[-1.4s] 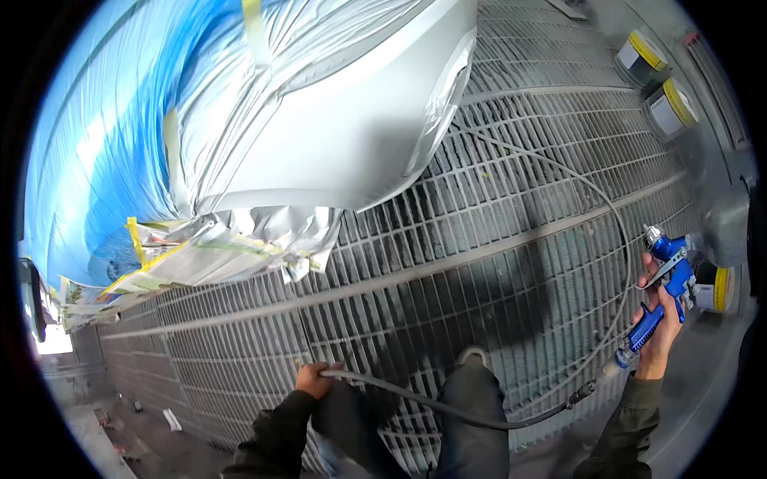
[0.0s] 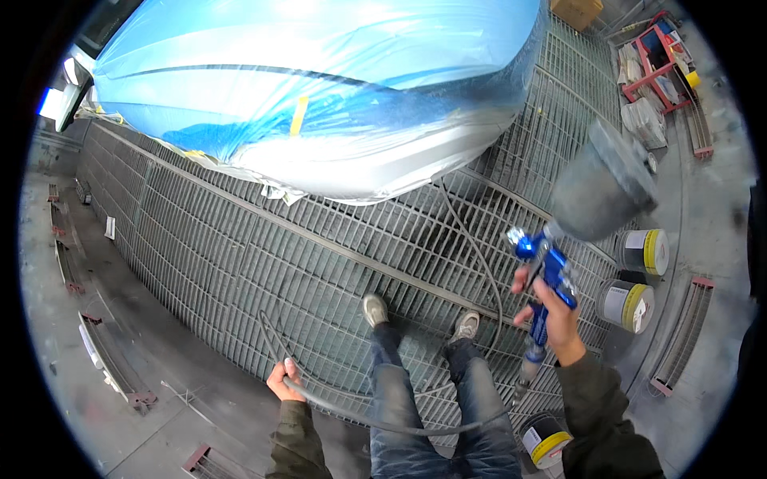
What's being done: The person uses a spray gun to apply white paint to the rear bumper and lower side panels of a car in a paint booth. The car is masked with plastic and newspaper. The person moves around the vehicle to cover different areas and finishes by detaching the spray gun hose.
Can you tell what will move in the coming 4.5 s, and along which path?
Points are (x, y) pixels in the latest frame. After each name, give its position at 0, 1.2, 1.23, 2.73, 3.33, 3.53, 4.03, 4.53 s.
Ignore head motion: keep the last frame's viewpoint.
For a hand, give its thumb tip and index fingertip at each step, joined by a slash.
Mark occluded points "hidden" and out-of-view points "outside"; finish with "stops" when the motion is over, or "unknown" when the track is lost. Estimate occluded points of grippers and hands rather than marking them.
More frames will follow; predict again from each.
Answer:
blue paint spray gun with gray cup: (552, 262) (503, 167) (510, 165) (457, 206) (535, 180) (533, 178) (496, 196) (421, 234)
gray air hose: (366, 420) (399, 411) (402, 410) (386, 372) (404, 325) (399, 305) (394, 324) (388, 338)
left hand: (285, 360)/(288, 377) (302, 378)/(314, 398) (306, 376)/(317, 397) (315, 337)/(325, 353) (336, 298)/(339, 317) (337, 294)/(340, 313) (338, 303)/(339, 318) (335, 317)/(335, 332)
right hand: (539, 280)/(526, 268) (493, 185)/(495, 191) (499, 182)/(501, 189) (449, 225)/(446, 227) (522, 186)/(517, 188) (522, 182)/(518, 184) (485, 207)/(483, 206) (427, 250)/(414, 228)

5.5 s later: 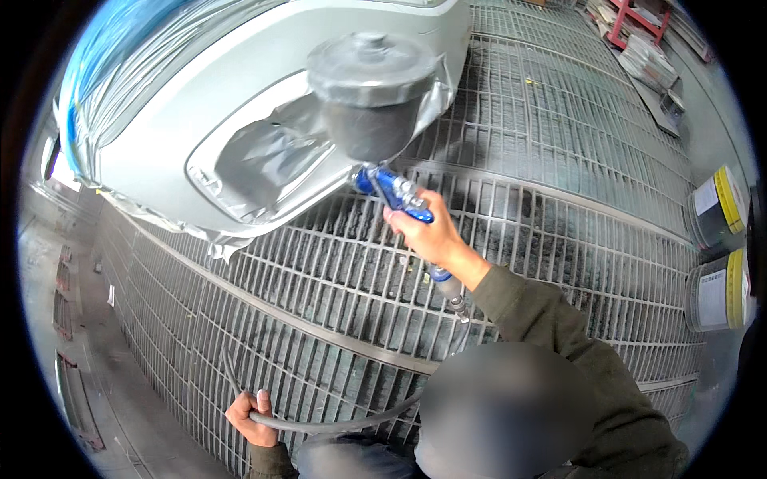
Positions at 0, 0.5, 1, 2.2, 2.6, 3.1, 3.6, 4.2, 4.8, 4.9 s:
blue paint spray gun with gray cup: (391, 187) (494, 132) (372, 241) (447, 186) (495, 132) (507, 134) (467, 171) (642, 90) outside outside
gray air hose: (336, 426) (357, 402) (338, 427) (167, 409) (172, 407) (298, 407) (364, 410) outside (606, 395) (616, 362)
left hand: (258, 389)/(255, 414) (272, 381)/(266, 410) (276, 388)/(265, 416) (177, 361)/(192, 392) (188, 352)/(201, 383) (242, 346)/(245, 374) (288, 339)/(277, 366) (211, 437)/(208, 462) (558, 478)/outside (601, 428)/(619, 457)
right hand: (390, 214)/(390, 213) (478, 157)/(476, 157) (377, 264)/(369, 255) (440, 198)/(432, 201) (486, 142)/(478, 142) (500, 150)/(491, 133) (471, 199)/(443, 172) (644, 97)/(615, 92) outside outside

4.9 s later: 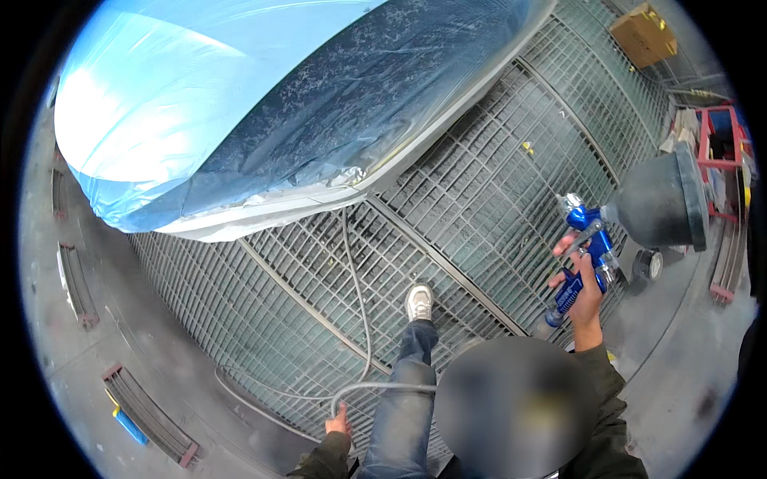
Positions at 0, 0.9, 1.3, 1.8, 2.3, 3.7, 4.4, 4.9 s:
blue paint spray gun with gray cup: (597, 238) (449, 218) (439, 210) (515, 146) (559, 95) (560, 96) (462, 201) (449, 203)
gray air hose: (372, 384) (412, 309) (411, 311) (445, 266) (474, 225) (477, 223) (413, 308) (416, 313)
left hand: (340, 402)/(341, 420) (382, 340)/(391, 347) (391, 347)/(395, 350) (422, 305)/(424, 312) (454, 273)/(452, 276) (456, 280)/(455, 281) (395, 355)/(394, 353) (400, 357)/(397, 354)
right hand: (587, 254)/(576, 231) (445, 227)/(435, 217) (435, 222)/(432, 220) (508, 159)/(504, 158) (553, 104)/(548, 105) (554, 112)/(550, 111) (462, 219)/(461, 219) (454, 218)/(451, 220)

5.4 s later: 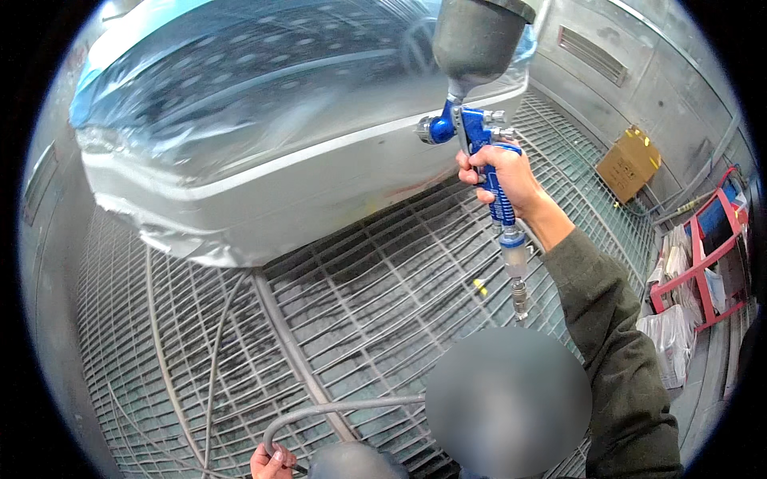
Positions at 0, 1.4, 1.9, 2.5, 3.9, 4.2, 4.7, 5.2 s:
blue paint spray gun with gray cup: (471, 127) (575, 123) (493, 161) (423, 230) (633, 96) (625, 82) (577, 89) (553, 140)
gray air hose: (336, 406) (389, 335) (317, 429) outside (632, 412) (652, 335) (611, 257) (565, 241)
left hand: (279, 451)/(277, 448) (368, 382)/(356, 382) (247, 437)/(253, 460) unknown
right hand: (474, 159)/(466, 160) (568, 137)/(559, 125) (481, 180)/(475, 156) (394, 274)/(400, 235) (640, 109)/(626, 103) (628, 89)/(620, 88) (581, 99)/(571, 97) (554, 150)/(546, 144)

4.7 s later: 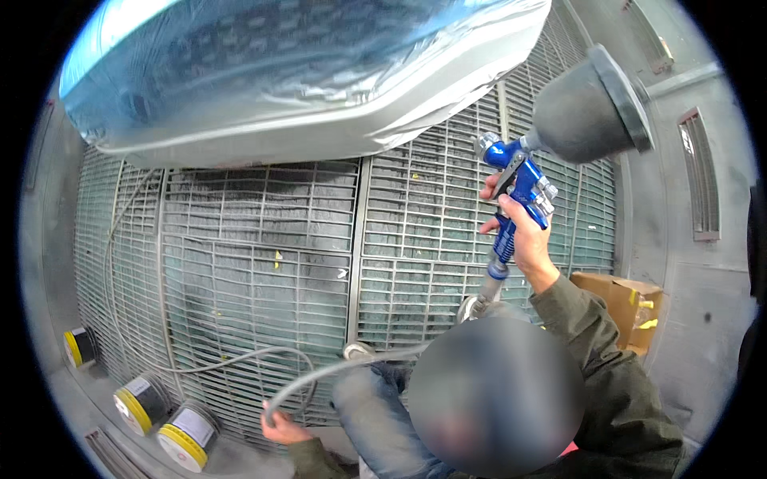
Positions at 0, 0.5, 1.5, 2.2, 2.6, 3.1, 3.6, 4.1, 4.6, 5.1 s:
blue paint spray gun with gray cup: (524, 176) (460, 206) (397, 192) (515, 138) (554, 120) (406, 172) (244, 178) (415, 138) (577, 64) (580, 50)
gray air hose: (330, 370) (331, 308) (343, 306) (398, 274) (379, 255) (310, 312) (262, 323) (368, 305) (430, 276) (492, 276)
left hand: (262, 406)/(280, 419) (274, 341)/(284, 352) (310, 344)/(314, 362) (337, 316)/(336, 339) (316, 324)/(316, 341) (249, 362)/(258, 363) (231, 383)/(226, 377) (289, 347)/(289, 347) (352, 337)/(350, 348) (409, 351)/(408, 348)
right hand: (500, 199)/(492, 178) (444, 218)/(442, 202) (392, 206)/(391, 200) (504, 156)/(499, 156) (537, 135)/(534, 135) (398, 198)/(396, 189) (260, 204)/(256, 179) (420, 171)/(427, 165) (573, 88)/(563, 85) (588, 76)/(565, 64)

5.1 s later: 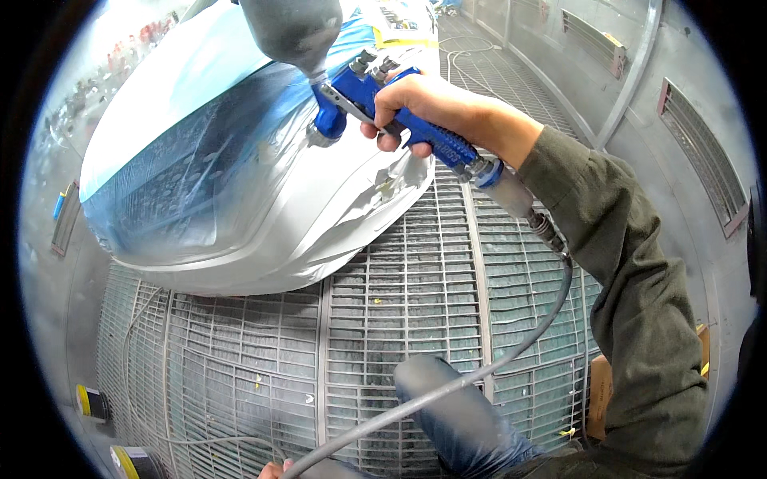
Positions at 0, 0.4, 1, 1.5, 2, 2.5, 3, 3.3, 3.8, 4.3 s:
blue paint spray gun with gray cup: (360, 93) (439, 59) (473, 109) (405, 213) (486, 143) (492, 180) (476, 206) (440, 253) (386, 316) (312, 336)
gray air hose: (413, 406) (435, 370) (414, 352) (402, 381) (389, 348) (325, 353) (314, 340) (315, 386) (284, 403) (235, 407)
left hand: (287, 471)/(290, 468) (333, 467)/(328, 473) (338, 436)/(333, 442) (334, 432)/(321, 444) (312, 418)/(312, 417) (255, 404)/(262, 416) (245, 409)/(250, 422) (255, 415)/(257, 421) (246, 428)/(244, 428) (197, 427)/(200, 426)
right hand: (383, 117)/(367, 123) (455, 81)/(447, 81) (482, 138)/(476, 137) (427, 238)/(416, 233) (482, 168)/(478, 166) (483, 195)/(471, 179) (466, 217)/(461, 208) (432, 270)/(426, 256) (373, 327)/(374, 308) (310, 347)/(305, 338)

